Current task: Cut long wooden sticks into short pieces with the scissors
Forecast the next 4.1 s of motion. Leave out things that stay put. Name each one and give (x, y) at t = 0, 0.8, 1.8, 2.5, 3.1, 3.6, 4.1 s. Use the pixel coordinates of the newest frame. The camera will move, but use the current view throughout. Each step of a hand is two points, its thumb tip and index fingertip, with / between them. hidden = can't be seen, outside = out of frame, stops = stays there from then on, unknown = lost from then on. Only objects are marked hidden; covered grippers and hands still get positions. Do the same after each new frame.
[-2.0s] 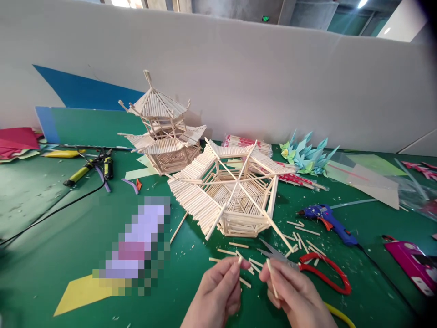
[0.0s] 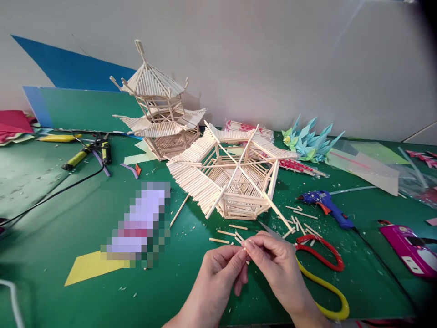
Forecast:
short wooden stick: (245, 251) (250, 263) (247, 252) (246, 254) (245, 261) (246, 260) (245, 251)
short wooden stick: (243, 252) (248, 266) (244, 254) (244, 254) (243, 263) (244, 262) (247, 252)
left hand: (252, 248)/(252, 276) (248, 266)/(248, 289) (252, 249)/(257, 259) (256, 252)/(261, 276) (256, 260)/(259, 289) (256, 260)/(260, 287) (248, 251)/(253, 265)
right hand: (246, 243)/(245, 260) (256, 268)/(257, 278) (258, 237)/(252, 241) (246, 245)/(255, 267) (246, 254)/(250, 270) (247, 254)/(252, 272) (311, 270)/(309, 258)

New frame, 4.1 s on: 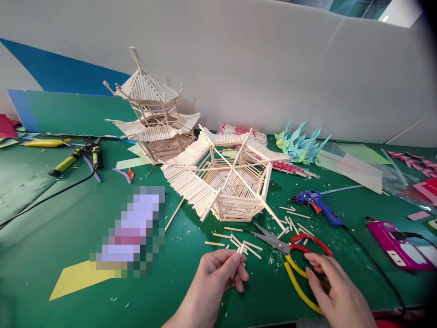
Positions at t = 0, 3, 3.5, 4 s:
red and yellow scissors: (295, 257) hidden (264, 293) (276, 284)
short wooden stick: (241, 252) (238, 265) (233, 263) (228, 269)
short wooden stick: (243, 253) (239, 266) (236, 264) (242, 256)
left hand: (244, 252)/(249, 266) (231, 277)/(243, 268) (239, 260)/(241, 278) (221, 247)/(225, 259)

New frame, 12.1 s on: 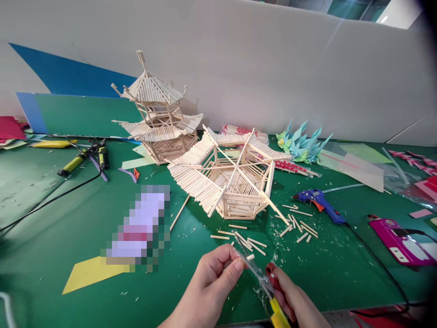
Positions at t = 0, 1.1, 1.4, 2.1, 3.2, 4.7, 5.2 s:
red and yellow scissors: (270, 293) (285, 278) (289, 274) (300, 254) stops
short wooden stick: (244, 261) (248, 262) (239, 257) (221, 254) (247, 248) (248, 245) (249, 244)
left hand: (246, 259)/(244, 276) (245, 272)/(251, 268) (235, 266)/(243, 262) (224, 243)/(223, 249) (175, 221)/(177, 228) unknown

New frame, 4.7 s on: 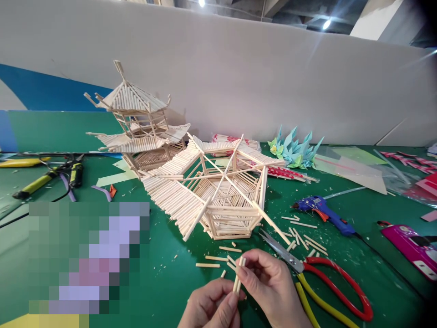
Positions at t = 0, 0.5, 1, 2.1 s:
long wooden stick: hidden hidden (235, 303) outside
right hand: (237, 267)/(237, 272) (238, 267)/(239, 275) (239, 265)/(243, 278) (242, 264)/(247, 274)

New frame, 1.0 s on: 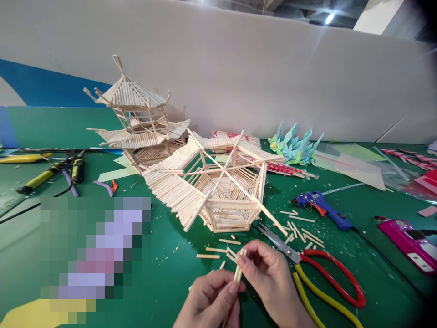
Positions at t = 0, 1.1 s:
long wooden stick: (233, 288) (225, 325)

